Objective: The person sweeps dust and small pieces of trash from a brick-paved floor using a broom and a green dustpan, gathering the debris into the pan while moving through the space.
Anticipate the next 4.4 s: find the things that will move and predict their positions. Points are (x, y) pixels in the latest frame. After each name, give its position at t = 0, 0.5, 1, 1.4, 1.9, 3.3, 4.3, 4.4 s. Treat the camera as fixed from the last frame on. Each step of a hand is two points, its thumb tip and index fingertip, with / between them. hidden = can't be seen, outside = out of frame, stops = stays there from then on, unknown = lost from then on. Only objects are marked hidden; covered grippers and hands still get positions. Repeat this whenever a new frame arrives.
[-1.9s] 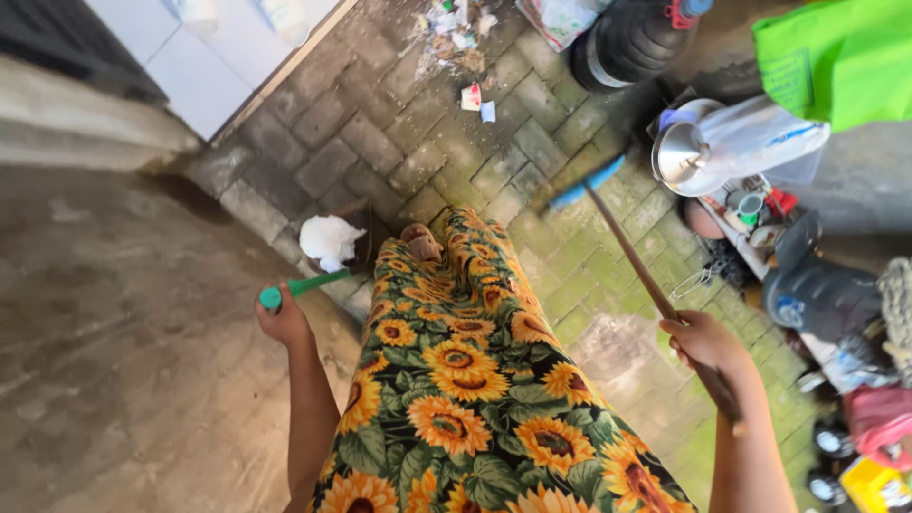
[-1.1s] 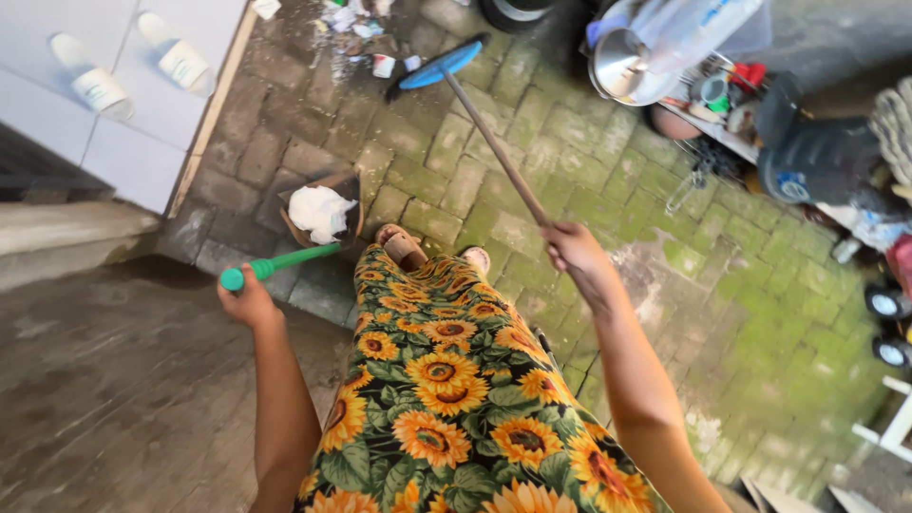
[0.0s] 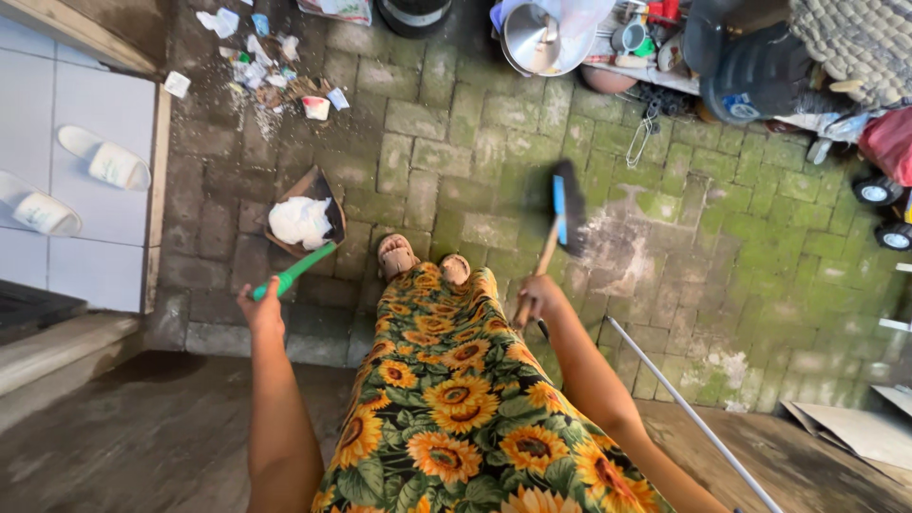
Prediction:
broom with blue head and wooden handle: (554, 234) (418, 181) (528, 163) (465, 156) (380, 115) (644, 100) (716, 21) (724, 5)
dustpan with long green handle: (308, 228) (252, 155) stops
crumpled white wad: (301, 221) (246, 151) stops
pile of paper scraps and debris: (265, 74) (265, 74) (265, 74) (265, 74) (246, 73) outside stops
small red and white cup: (316, 107) (316, 107) (316, 107) (316, 107) (252, 109) (178, 14) stops
left hand: (274, 267)/(242, 274) (280, 240)/(229, 232) (262, 223)/(221, 212) (262, 261)/(229, 256) (282, 244)/(252, 233) (461, 142)/(445, 123) (545, 63)/(525, 49) (567, 62)/(546, 49)
right hand: (522, 283)/(527, 288) (433, 259)/(432, 254) (545, 265)/(542, 264) (458, 235)/(467, 237) (458, 240)/(460, 232) (663, 180)/(659, 183) (786, 36)/(778, 40) (779, 16)/(772, 21)

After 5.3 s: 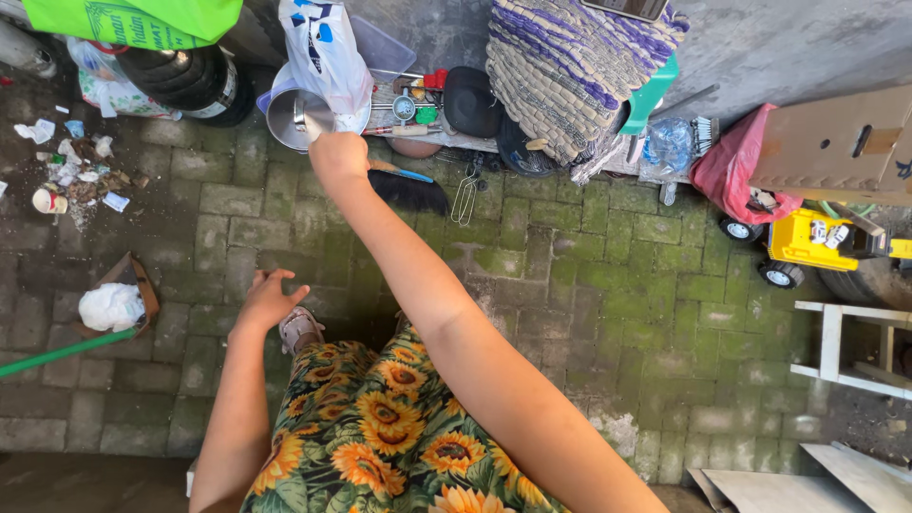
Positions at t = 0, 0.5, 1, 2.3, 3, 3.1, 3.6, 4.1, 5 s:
broom with blue head and wooden handle: (396, 180) (367, 179) (433, 179) (332, 194) (319, 203) (274, 210) (96, 239) (183, 205) outside
dustpan with long green handle: (120, 308) (120, 308) (120, 308) (120, 308) (131, 315) (131, 319) (106, 332) (69, 310) (65, 301)
crumpled white wad: (111, 306) (111, 306) (111, 306) (111, 306) (111, 311) (112, 315) (92, 326) (49, 304) (42, 297)
left hand: (307, 290)/(289, 275) (306, 293)/(287, 277) (294, 280)/(282, 270) (36, 411)/outside (5, 384)/outside outside outside outside outside
right hand: (337, 163)/(336, 163) (367, 122)/(369, 126) (512, 112)/(515, 117) (387, 236)/(406, 227) (339, 274)/(348, 283) (277, 269)/(289, 271) (132, 307)/(144, 298) (213, 289)/(225, 279) outside/(7, 229)

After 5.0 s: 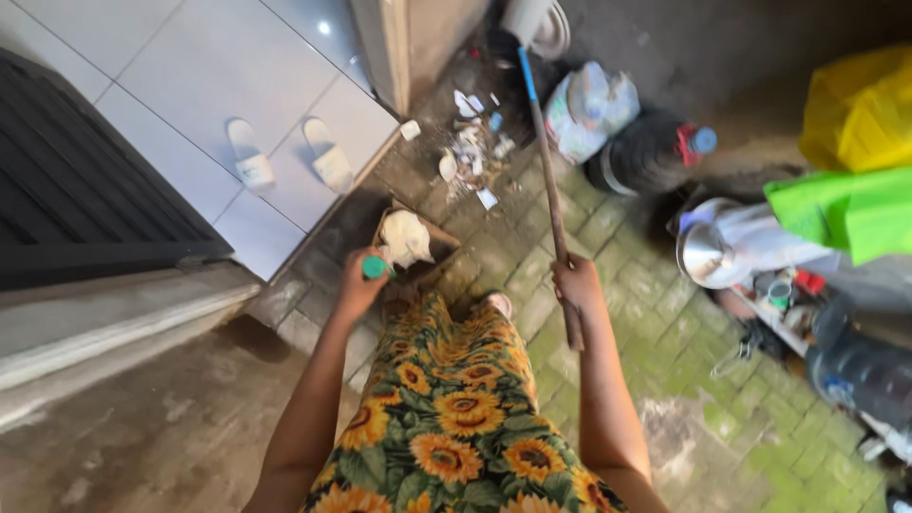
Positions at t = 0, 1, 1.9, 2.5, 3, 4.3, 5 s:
broom with blue head and wooden handle: (543, 150) (511, 105) (495, 107) (497, 188) (472, 165) (505, 204) (537, 221)
dustpan with long green handle: (412, 248) (354, 199) (356, 215) (353, 227) (353, 254) (378, 280) (391, 277)
crumpled white wad: (406, 237) (345, 183) (348, 206) (346, 218) (346, 246) (369, 275) (383, 270)
pile of paper scraps and debris: (473, 147) (473, 147) (473, 147) (455, 177) (459, 182) (473, 199) (478, 202)
small red and white cup: (447, 167) (447, 167) (447, 167) (447, 167) (447, 167) (463, 216) (463, 221)
white square paper scrap: (410, 130) (410, 130) (410, 130) (410, 130) (410, 130) (430, 214) (431, 217)
left hand: (383, 271)/(375, 256) (350, 242)/(345, 233) (340, 256)/(332, 244) (332, 265)/(324, 254) (329, 287)/(322, 279) (354, 323)/(345, 316) (375, 306)/(369, 295)
right hand: (552, 263)/(553, 259) (527, 206)/(534, 193) (505, 205)/(514, 191) (565, 268)/(567, 252) (523, 237)/(522, 227) (599, 278)/(596, 259) (623, 318)/(629, 301)

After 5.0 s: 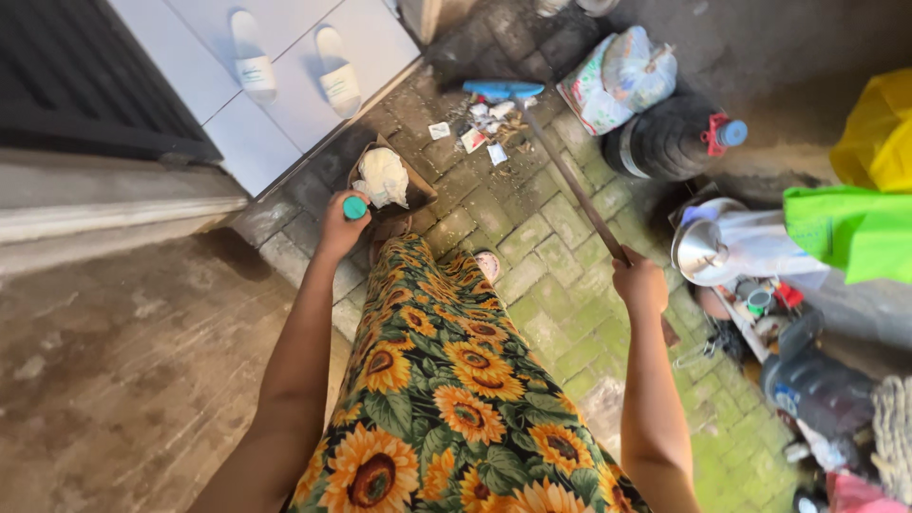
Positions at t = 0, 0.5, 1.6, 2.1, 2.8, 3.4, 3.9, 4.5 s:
broom with blue head and wooden handle: (549, 151) (556, 177) (526, 211) (541, 160) (585, 218) (519, 206) (578, 188) (563, 216)
dustpan with long green handle: (389, 184) (423, 172) (434, 151) (449, 159) (458, 163) (456, 165) (457, 163) (465, 167)
crumpled white wad: (382, 175) (419, 161) (426, 158) (443, 156) hidden hidden hidden hidden
pile of paper scraps and debris: (492, 120) (485, 118) (446, 127) (456, 146) (462, 153) (474, 159) (461, 152) (468, 157)
small red and white cup: (473, 140) (473, 140) (455, 158) (466, 176) (472, 179) (471, 180) (471, 179) (478, 185)
small pale blue wrapper: (497, 152) (497, 152) (470, 161) (487, 176) hidden hidden hidden hidden
white square paper scrap: (439, 130) (439, 130) (441, 92) hidden hidden hidden hidden hidden
left hand: (368, 214)/(363, 201) (402, 165)/(398, 148) (420, 144)/(406, 121) (409, 150)/(404, 130) (419, 151)/(417, 135) (418, 157)/(416, 141) (419, 159)/(416, 144) (425, 165)/(423, 150)
right hand: (616, 262)/(625, 246) (564, 265)/(568, 262) (570, 330)/(577, 319) (548, 238)/(552, 238) (609, 316)/(613, 307) (541, 286)/(543, 283) (570, 256)/(579, 256) (575, 330)/(584, 319)

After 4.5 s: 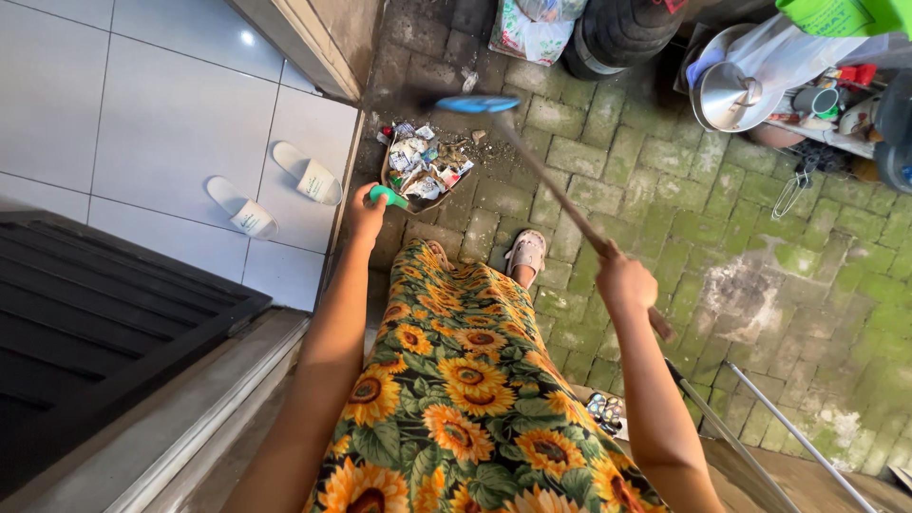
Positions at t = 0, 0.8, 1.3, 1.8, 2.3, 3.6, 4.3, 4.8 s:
broom with blue head and wooden handle: (530, 160) (541, 132) (490, 162) (491, 102) (482, 174) (530, 222) (548, 233) (481, 156)
dustpan with long green handle: (422, 171) (435, 168) (433, 169) (425, 173) (414, 174) (429, 211) (425, 213) (421, 209)
pile of paper scraps and debris: (423, 158) (436, 155) (436, 156) (426, 158) (415, 166) (429, 195) (422, 206) (419, 195)
left hand: (386, 193)/(377, 181) (396, 202)/(388, 189) (394, 205)/(386, 194) (393, 204)/(382, 193) (391, 208)/(380, 195) (406, 218)/(392, 205) (400, 222)/(387, 209) (396, 231)/(382, 218)
right hand: (604, 259)/(610, 242) (563, 207)/(567, 208) (556, 240)/(558, 228) (549, 191)/(555, 193) (555, 266)/(554, 244) (586, 305)/(593, 307) (641, 312)/(643, 308) (553, 233)/(555, 222)

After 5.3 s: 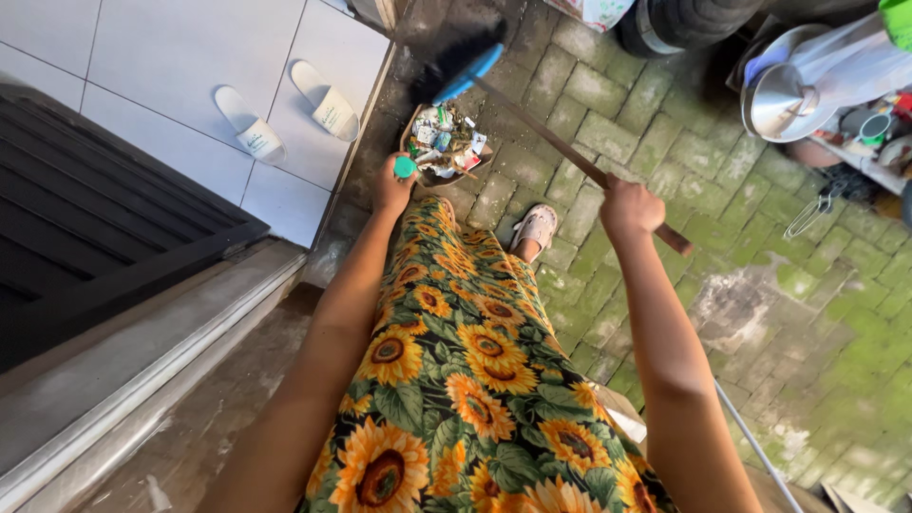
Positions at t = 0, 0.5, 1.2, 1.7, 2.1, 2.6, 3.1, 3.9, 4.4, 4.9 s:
broom with blue head and wooden handle: (530, 123) (533, 79) (564, 159) (540, 126) (533, 168) (632, 171) (712, 169) (655, 153) (524, 202) (596, 203)
dustpan with long green handle: (445, 148) (441, 147) (445, 153) (445, 153) (446, 155) (451, 152) (460, 152) (457, 157) (447, 167) (457, 163)
pile of paper scraps and debris: (446, 137) (446, 133) (451, 144) (450, 143) (453, 149) (456, 142) (464, 143) (462, 147) (450, 163) (459, 157)
right hand: (613, 193)/(608, 178) (608, 184)/(608, 174) (655, 245)/(655, 227) (594, 215)/(597, 201) (628, 248)/(622, 222) (723, 280)/(734, 267) (765, 296)/(765, 291) (697, 263)/(699, 254) (598, 289)/(599, 273) (705, 303)/(710, 307)

